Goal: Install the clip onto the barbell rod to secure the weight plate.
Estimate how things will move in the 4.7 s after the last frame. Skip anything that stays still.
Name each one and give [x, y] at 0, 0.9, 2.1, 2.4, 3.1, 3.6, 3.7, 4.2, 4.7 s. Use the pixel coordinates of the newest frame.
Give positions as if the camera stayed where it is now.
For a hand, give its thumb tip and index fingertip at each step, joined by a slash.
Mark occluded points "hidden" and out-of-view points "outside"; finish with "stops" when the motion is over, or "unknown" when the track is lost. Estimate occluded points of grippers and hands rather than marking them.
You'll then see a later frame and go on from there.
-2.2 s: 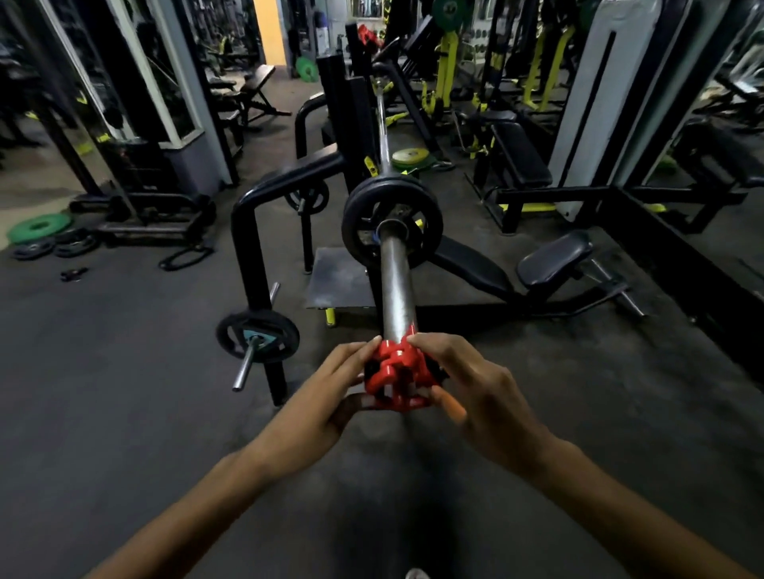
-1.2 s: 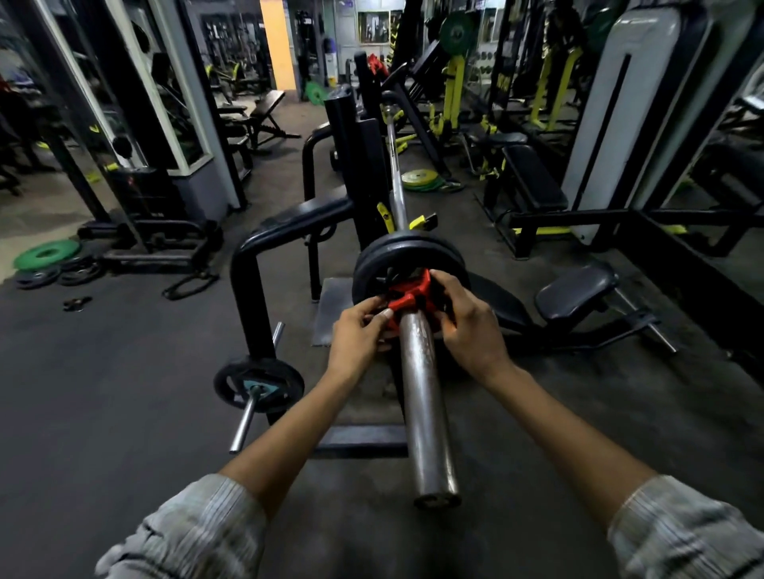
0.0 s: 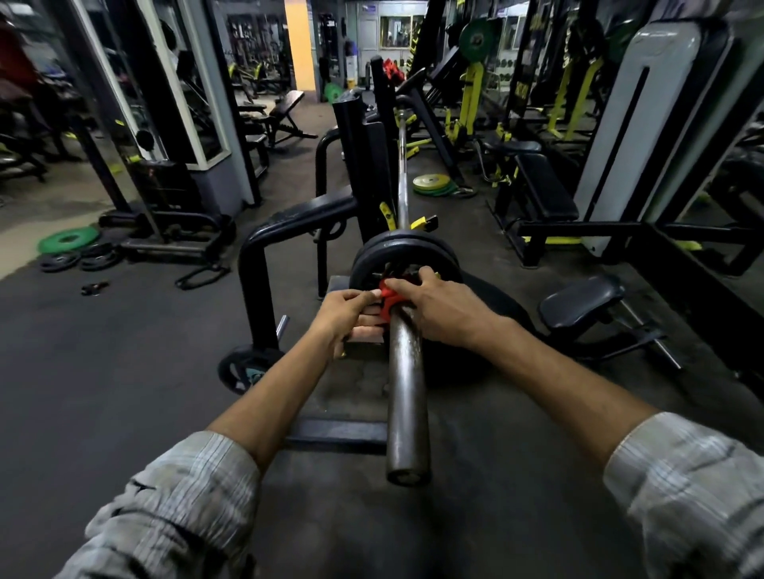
red barbell clip: [393, 300] [318, 310] hidden hidden hidden hidden hidden hidden hidden
left hand: [380, 293]/[383, 303] [29, 438]/[28, 378] [72, 257]/[79, 244] [102, 222]/[115, 212] [201, 170]/[210, 167] [259, 143]/[271, 145] [270, 140]/[283, 143] [322, 132]/[333, 132] [352, 127]/[363, 128]
right hand: [399, 303]/[386, 270] [86, 418]/[110, 361] [100, 258]/[119, 247] [124, 224]/[144, 218] [212, 168]/[224, 166] [265, 146]/[277, 146] [276, 145]/[288, 145] [326, 136]/[336, 138] [351, 130]/[359, 133]

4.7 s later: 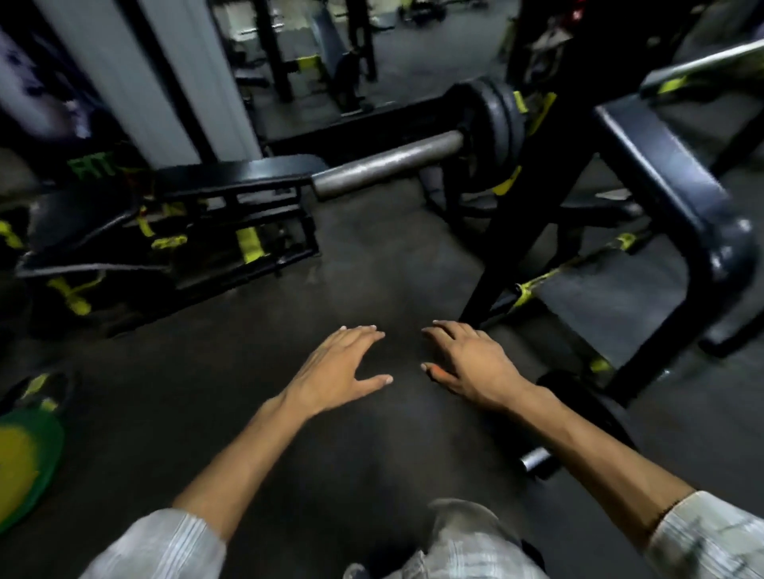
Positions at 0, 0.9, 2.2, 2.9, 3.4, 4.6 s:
red barbell clip: outside outside outside [373, 79] [311, 166] [443, 149]
left hand: [392, 375]/[383, 327] [505, 59]/[521, 11] outside [338, 57]/[360, 59] [291, 148]/[314, 142] [414, 141]/[427, 143]
right hand: [422, 362]/[425, 327] [538, 43]/outside outside [369, 69]/[389, 15] [302, 154]/[316, 123] [430, 158]/[447, 141]

